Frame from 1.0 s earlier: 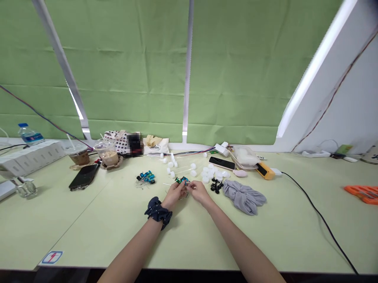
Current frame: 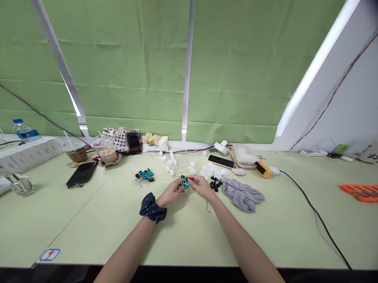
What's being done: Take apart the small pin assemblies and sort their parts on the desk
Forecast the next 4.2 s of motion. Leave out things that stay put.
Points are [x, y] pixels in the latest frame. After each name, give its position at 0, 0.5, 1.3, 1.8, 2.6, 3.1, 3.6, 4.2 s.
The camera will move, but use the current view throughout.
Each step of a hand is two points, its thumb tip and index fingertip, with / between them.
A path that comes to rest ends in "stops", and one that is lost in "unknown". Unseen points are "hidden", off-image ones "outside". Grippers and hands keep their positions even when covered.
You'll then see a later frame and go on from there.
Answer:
left hand: [188, 186]/[190, 182] [188, 186]/[190, 188] [188, 185]/[185, 193] stops

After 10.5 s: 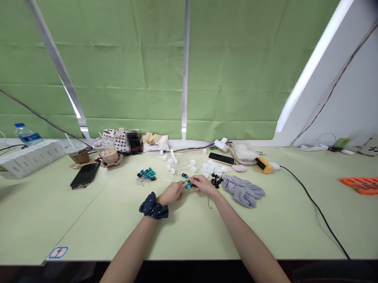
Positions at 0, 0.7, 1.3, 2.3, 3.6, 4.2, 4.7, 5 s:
teal and green pin assembly: [188, 185] [188, 184] [187, 186] [187, 183] [187, 184] [187, 183] [168, 171] [142, 167]
left hand: [187, 184]/[184, 192] [187, 184]/[184, 193] [187, 185]/[186, 195] [186, 184]/[184, 194] [186, 183]/[183, 193] [186, 182]/[183, 193] [167, 172]/[168, 180] [145, 170]/[145, 174]
right hand: [190, 178]/[189, 181] [191, 175]/[190, 180] [190, 178]/[188, 181] [191, 180]/[188, 180] [191, 175]/[189, 182] [190, 176]/[190, 181] [191, 179]/[196, 181] [195, 194]/[199, 188]

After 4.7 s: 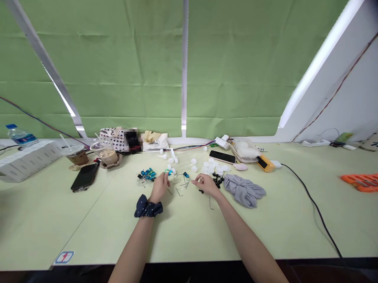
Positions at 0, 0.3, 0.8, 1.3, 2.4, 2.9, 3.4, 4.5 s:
teal and green pin assembly: [169, 173] [142, 170] [145, 172] [149, 172] stops
blue pin assembly: [186, 175] [186, 175] [186, 175] [186, 175] [186, 175] [197, 177] stops
left hand: [168, 174]/[169, 182] [145, 172]/[145, 176] [149, 175]/[145, 176] [187, 180]/[186, 173] [185, 183]/[188, 177] [191, 180]/[195, 178] [195, 179]/[194, 178] [195, 180]/[194, 178]
right hand: [193, 181]/[197, 183] [196, 195]/[200, 189] [203, 193]/[205, 191] [212, 184]/[210, 182] [196, 180]/[196, 179] [199, 171]/[200, 175] [197, 176]/[196, 175] [199, 174]/[197, 174]

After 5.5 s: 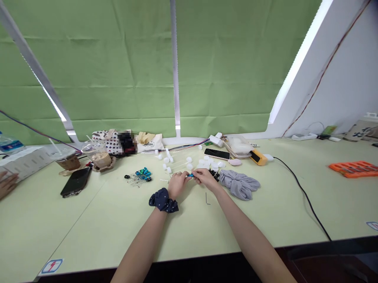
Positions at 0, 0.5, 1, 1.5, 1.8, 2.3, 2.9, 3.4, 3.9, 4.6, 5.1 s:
right hand: [192, 171]/[191, 174] [193, 168]/[192, 172] [192, 172]/[191, 171] [192, 178]/[192, 174] [192, 174]/[192, 175] [194, 172]/[192, 173] [194, 178]/[192, 175] [191, 172]/[191, 171] [191, 173]/[190, 172] [192, 177]/[191, 175] [194, 180]/[190, 180]

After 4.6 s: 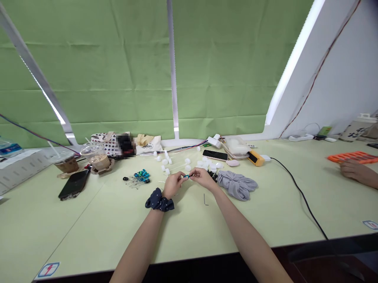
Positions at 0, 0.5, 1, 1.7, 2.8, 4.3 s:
blue pin assembly: [187, 177] [187, 179] [167, 166] [131, 168] [129, 170] [136, 176]
bunch of thin metal pins: hidden hidden [174, 186] [174, 186] [181, 196] [185, 199]
left hand: [188, 178]/[187, 178] [188, 181]/[187, 178] [169, 167]/[169, 166] [133, 170]/[131, 168] [131, 171]/[130, 169] [140, 178]/[138, 179]
right hand: [190, 178]/[190, 176] [192, 181]/[188, 181] [198, 178]/[196, 179] [178, 203]/[185, 182] [180, 202]/[175, 198] [179, 182]/[178, 183]

